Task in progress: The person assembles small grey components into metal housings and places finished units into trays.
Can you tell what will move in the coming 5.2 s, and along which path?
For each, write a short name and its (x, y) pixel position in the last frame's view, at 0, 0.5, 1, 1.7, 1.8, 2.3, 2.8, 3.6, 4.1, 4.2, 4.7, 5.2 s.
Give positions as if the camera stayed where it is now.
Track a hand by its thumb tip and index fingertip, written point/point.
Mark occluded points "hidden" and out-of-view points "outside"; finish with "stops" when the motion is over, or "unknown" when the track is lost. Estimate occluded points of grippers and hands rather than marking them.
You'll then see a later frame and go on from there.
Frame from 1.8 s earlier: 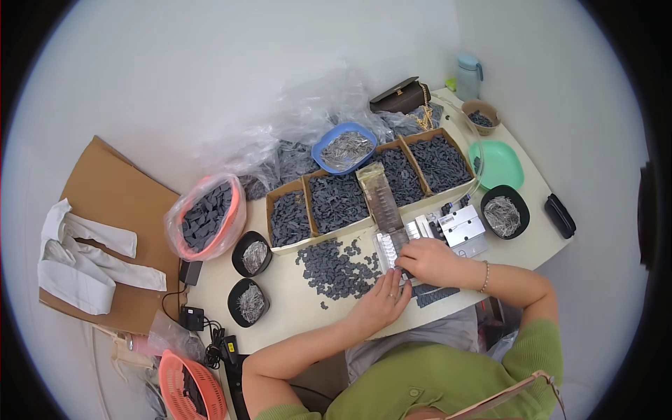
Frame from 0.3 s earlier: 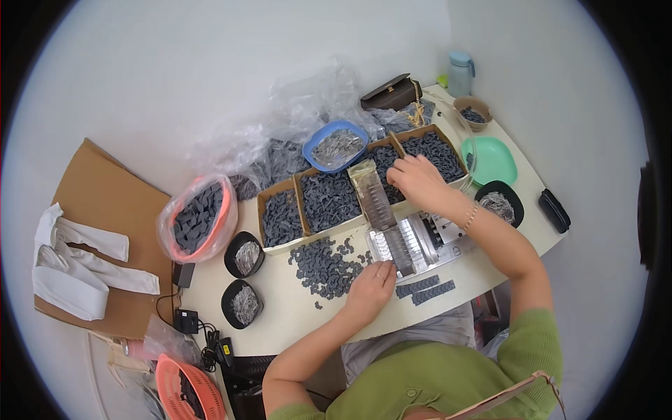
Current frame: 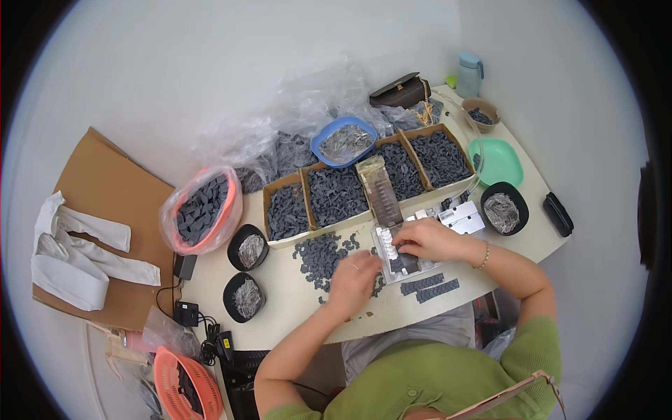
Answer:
left hand: (374, 274)/(380, 263) (369, 244)/(371, 239) (394, 270)/(391, 258) (358, 247)/(359, 242) (369, 247)/(371, 239) (375, 269)/(384, 257) (345, 242)/(350, 237) (388, 248)/(386, 237) (402, 245)/(402, 238) (397, 241)/(396, 234) (392, 261)/(390, 241) (389, 263)/(388, 242)
right hand: (401, 252)/(400, 246) (406, 264)/(399, 255) (387, 242)/(382, 235) (401, 243)/(399, 237) (401, 244)/(402, 238) (400, 252)/(395, 247) (374, 260)/(371, 257) (406, 243)/(398, 230) (413, 237)/(405, 230) (413, 235)/(407, 228) (409, 235)/(408, 228) (398, 248)/(387, 238)

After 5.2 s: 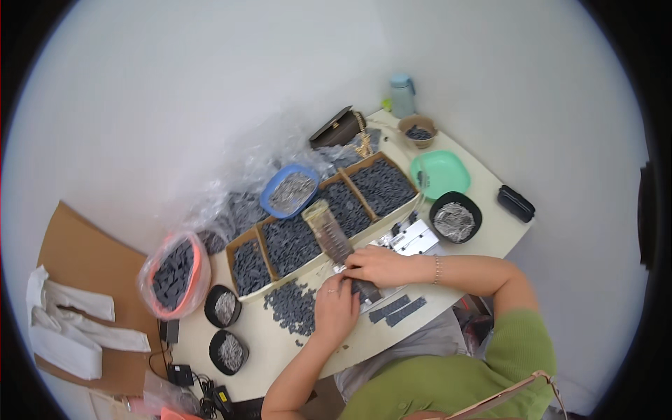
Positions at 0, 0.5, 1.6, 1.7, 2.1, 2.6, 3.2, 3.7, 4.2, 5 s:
left hand: (355, 295)/(349, 277) (345, 274)/(345, 268) (357, 289)/(350, 273) (350, 295)/(343, 277) (246, 337)/(235, 329) (231, 350)/(228, 351) (345, 312)/(345, 309) (375, 310)/(371, 293) (373, 320)/(364, 299) (227, 314)/(222, 310)
right hand: (361, 280)/(349, 273) (428, 173)/(428, 168) (426, 183)/(428, 175) (430, 178)/(432, 171) (382, 224)/(374, 218) (359, 280)/(357, 276) (452, 222)/(451, 218) (408, 261)/(402, 255) (388, 293)/(375, 289) (402, 344)/(404, 347)

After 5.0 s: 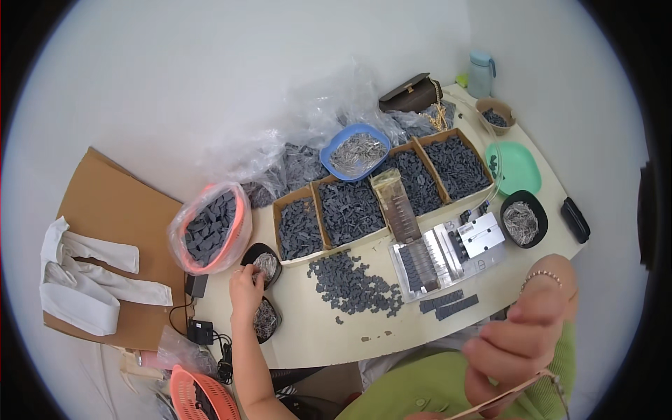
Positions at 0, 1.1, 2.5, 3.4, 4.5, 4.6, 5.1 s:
hinged metal jig lid: (396, 206) (396, 206) (396, 206) (396, 206) (398, 212) (404, 229) (416, 266)
left hand: (261, 275)/(257, 271) (316, 271)/(314, 270) (414, 283)/(400, 252) (426, 297)/(414, 262) (414, 284)/(407, 258) (405, 277)/(395, 252) (382, 281)/(377, 263)
right hand: (476, 357)/(480, 362) (358, 167)/(360, 162) (418, 255)/(415, 248) (434, 269)/(421, 253) (392, 198)/(387, 164) (403, 225)/(397, 199) (436, 309)/(421, 301)

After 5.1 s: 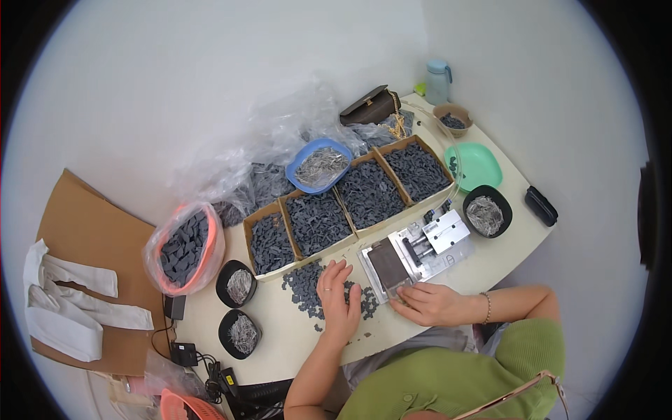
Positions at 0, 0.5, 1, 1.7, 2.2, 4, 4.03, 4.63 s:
hinged metal jig lid: (388, 267) (367, 217) (362, 212) stops
left hand: (357, 285)/(350, 267) (387, 292)/(384, 279) (381, 280)/(379, 276) (261, 242)/(262, 236) (338, 268)/(340, 261) (372, 271)/(376, 264) (375, 274)/(378, 267) (382, 289)/(387, 279)
right hand: (413, 306)/(397, 300) (375, 212)/(369, 196) (411, 183)/(406, 177) (417, 180)/(416, 173) (405, 226)/(395, 220) (390, 233)/(378, 233) (390, 236)/(379, 236) (388, 266)/(386, 261)

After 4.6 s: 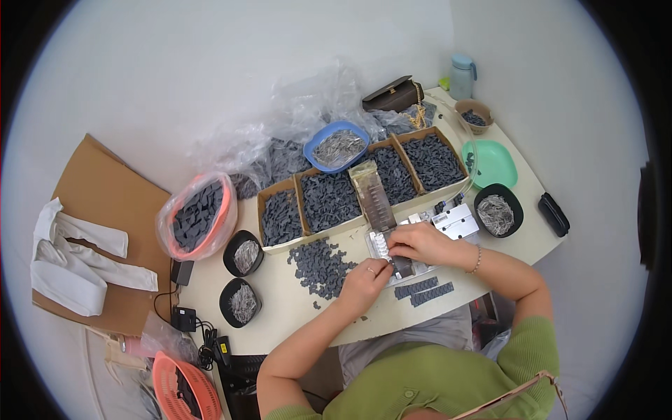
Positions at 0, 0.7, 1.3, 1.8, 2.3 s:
small curved grey component: hidden hidden (337, 243) (388, 254) hidden
left hand: (384, 277)/(390, 266) (337, 263)/(339, 258) (337, 246)/(335, 243) (384, 273)/(389, 259) (349, 257)/(356, 243)
right hand: (393, 253)/(391, 248) (385, 273)/(379, 266) (366, 270)/(366, 267) (398, 246)/(395, 243) (400, 263)/(389, 251)

